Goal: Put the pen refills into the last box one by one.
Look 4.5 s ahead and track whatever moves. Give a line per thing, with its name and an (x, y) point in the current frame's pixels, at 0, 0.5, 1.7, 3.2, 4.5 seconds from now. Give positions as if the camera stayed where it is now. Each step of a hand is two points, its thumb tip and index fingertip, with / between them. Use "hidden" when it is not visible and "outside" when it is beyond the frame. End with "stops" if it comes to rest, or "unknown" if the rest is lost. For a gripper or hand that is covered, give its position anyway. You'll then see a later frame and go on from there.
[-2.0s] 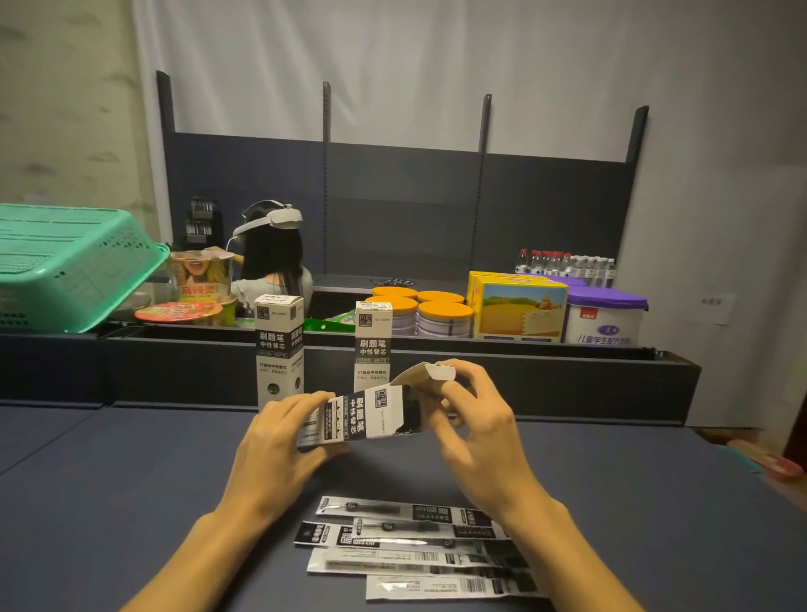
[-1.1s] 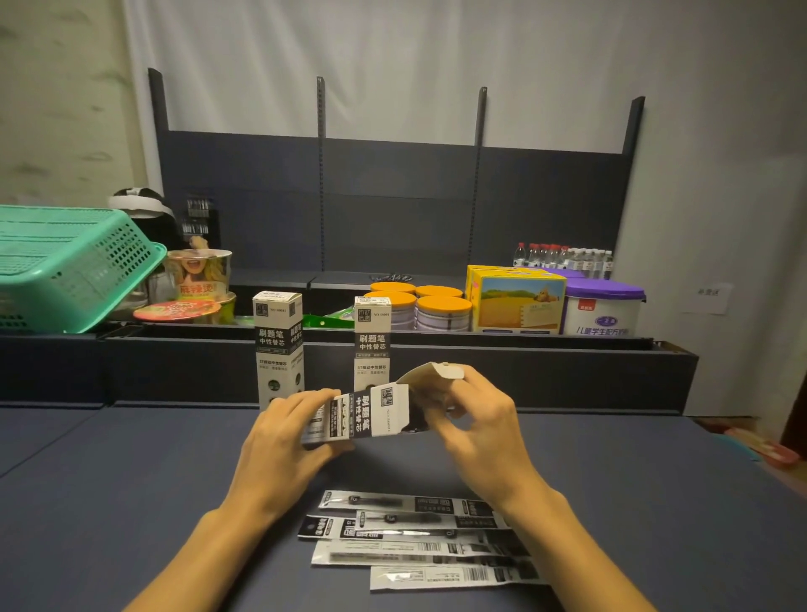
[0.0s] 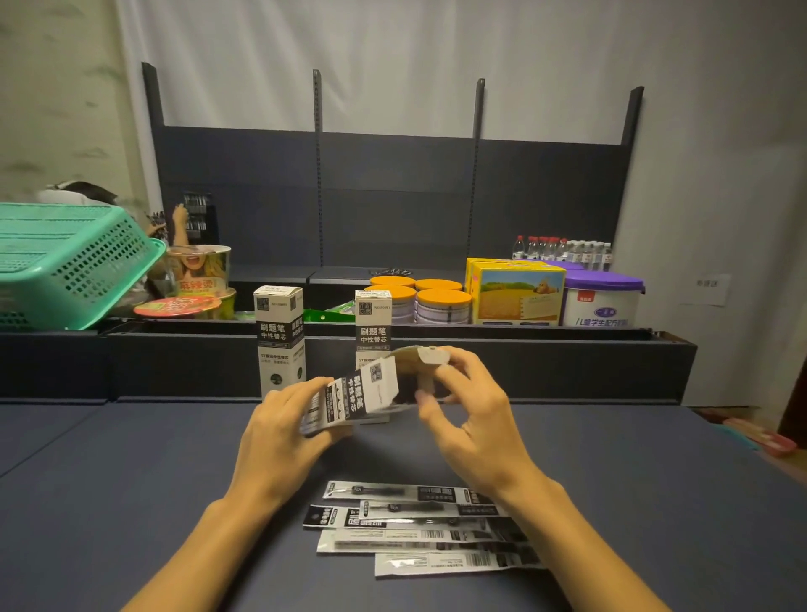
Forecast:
wrapped pen refill: (411, 492) (410, 493) (400, 499) (474, 347) (418, 382)
right hand: (418, 393)/(404, 367) (439, 490)/(445, 478) (453, 503)/(461, 490) (486, 353)/(481, 336) (431, 388)/(426, 371)

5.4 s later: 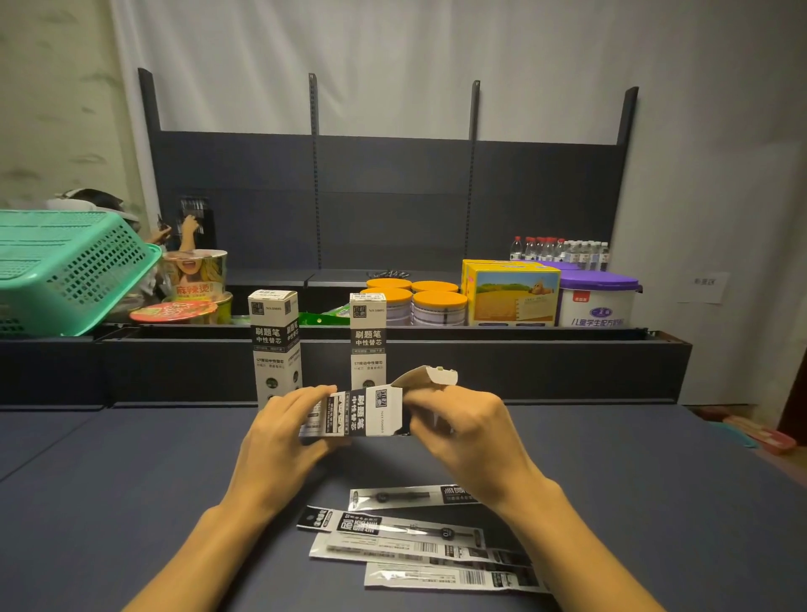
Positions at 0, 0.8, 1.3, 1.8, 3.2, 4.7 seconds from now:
open black-and-white refill box: (359, 413) (355, 393) (354, 392) (354, 392) (354, 391) (359, 408)
wrapped pen refill: (430, 496) (430, 496) (424, 498) (406, 457) (488, 336) (408, 382)
right hand: (414, 409)/(401, 399) (461, 400)/(453, 397) (476, 510)/(488, 479) (443, 429)/(454, 430) (505, 336)/(507, 318) (419, 385)/(418, 369)

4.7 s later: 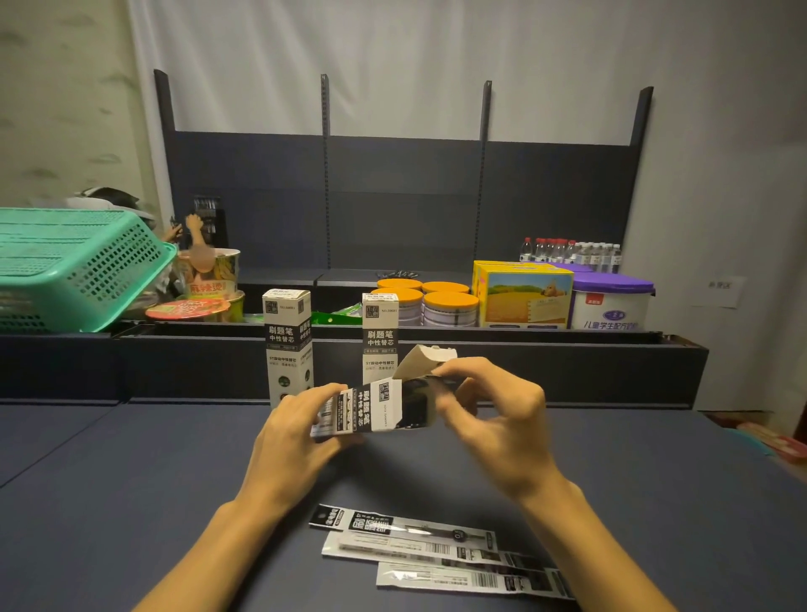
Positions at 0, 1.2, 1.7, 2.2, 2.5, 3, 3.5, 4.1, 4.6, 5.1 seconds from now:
open black-and-white refill box: (371, 408) (367, 398) (364, 390) (362, 385) (360, 386) (360, 382) (358, 383) (354, 376) (365, 396) (364, 400)
wrapped pen refill: (402, 526) (402, 526) (402, 526) (394, 490) (411, 443) (436, 432) (434, 435) (458, 335) (526, 353) (487, 369)
left hand: (356, 438)/(345, 384) (356, 433)/(337, 381) (352, 431)/(333, 383) (355, 427)/(331, 379) (351, 425)/(328, 379) (350, 426)/(328, 379) (356, 425)/(331, 382) (351, 423)/(326, 378) (355, 434)/(339, 380) (356, 433)/(340, 379)
right hand: (433, 386)/(432, 370) (443, 381)/(434, 366) (434, 496)/(441, 486) (435, 505)/(447, 495) (437, 424)/(438, 416) (460, 384)/(458, 375) (466, 390)/(452, 382) (461, 380)/(452, 369) (456, 363)/(455, 349) (424, 378)/(422, 358)

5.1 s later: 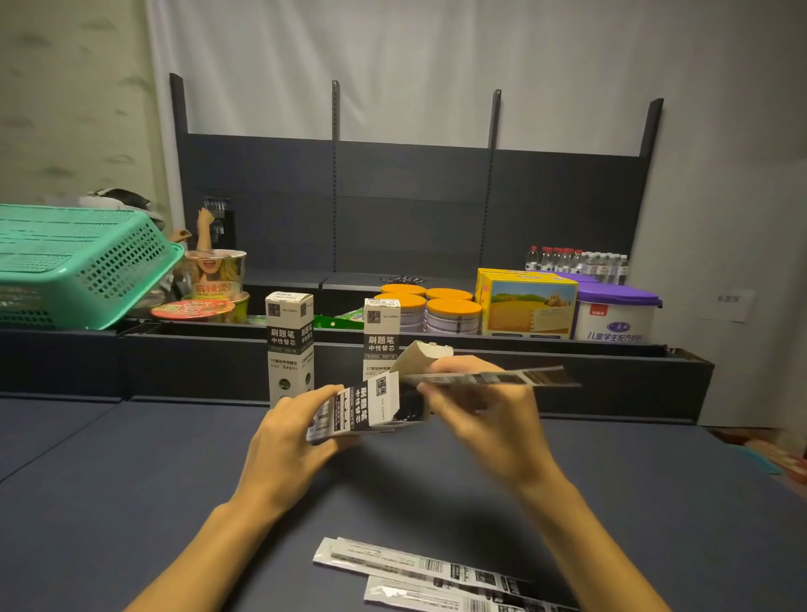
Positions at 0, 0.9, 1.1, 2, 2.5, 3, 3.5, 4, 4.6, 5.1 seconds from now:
wrapped pen refill: (485, 379) (437, 392) (460, 371) (430, 367) (416, 381) hidden hidden hidden hidden hidden
right hand: (423, 385)/(421, 365) (424, 398)/(409, 376) (430, 387)/(430, 365) (444, 374)/(462, 352) (428, 394)/(429, 379) (414, 406)/(406, 388) (404, 412)/(395, 399) (419, 402)/(412, 405) (412, 421)/(389, 402) (457, 382)/(446, 378)

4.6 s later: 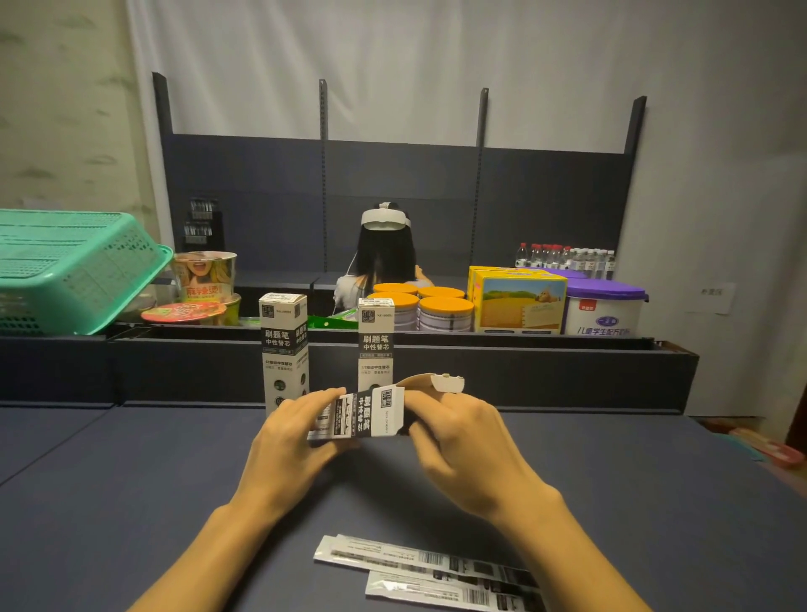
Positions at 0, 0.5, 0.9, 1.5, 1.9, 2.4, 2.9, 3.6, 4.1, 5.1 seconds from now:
open black-and-white refill box: (362, 413) (357, 394) (360, 394) (358, 391) (354, 384) (354, 390) (357, 394) (356, 396) (356, 397) (362, 407)
wrapped pen refill: (432, 560) (432, 560) (429, 561) (446, 480) (433, 447) (487, 351) (491, 351) (440, 355) (417, 368) (417, 372)
left hand: (353, 443)/(342, 386) (348, 434)/(328, 382) (349, 432)/(330, 381) (346, 431)/(327, 381) (345, 429)/(321, 382) (346, 427)/(323, 381) (344, 429)/(326, 382) (347, 431)/(329, 380) (347, 433)/(331, 382) (355, 440)/(340, 385)
right hand: (409, 418)/(386, 399) (452, 379)/(442, 375) (413, 550)/(422, 526) (440, 460)/(419, 466) (432, 448)/(415, 435) (482, 358)/(469, 342) (467, 362)/(466, 335) (463, 359)/(466, 338) (427, 374)/(430, 361) (424, 382)/(421, 367)

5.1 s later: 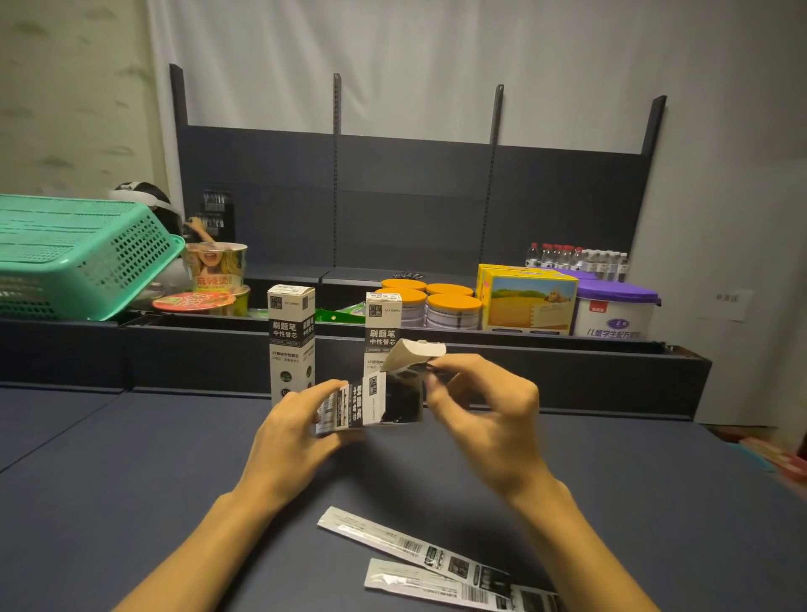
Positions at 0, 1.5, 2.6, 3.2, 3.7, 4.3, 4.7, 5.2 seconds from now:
open black-and-white refill box: (367, 401) (365, 404) (371, 410) (358, 386) (360, 384) (358, 380) (352, 378) (358, 389)
wrapped pen refill: (415, 550) (415, 550) (415, 550) (415, 550) (413, 551) (432, 469) (429, 388) (511, 349)
left hand: (359, 434)/(346, 379) (360, 436)/(350, 380) (355, 438)/(349, 384) (348, 425)/(333, 375) (351, 423)/(331, 375) (350, 421)/(330, 372) (345, 418)/(325, 371) (348, 423)/(334, 372)
right hand: (429, 378)/(427, 363) (418, 389)/(412, 378) (421, 392)/(425, 393) (434, 376)/(443, 366) (386, 540)/(403, 518) (439, 436)/(406, 439) (422, 411)/(418, 404) (476, 359)/(470, 345)

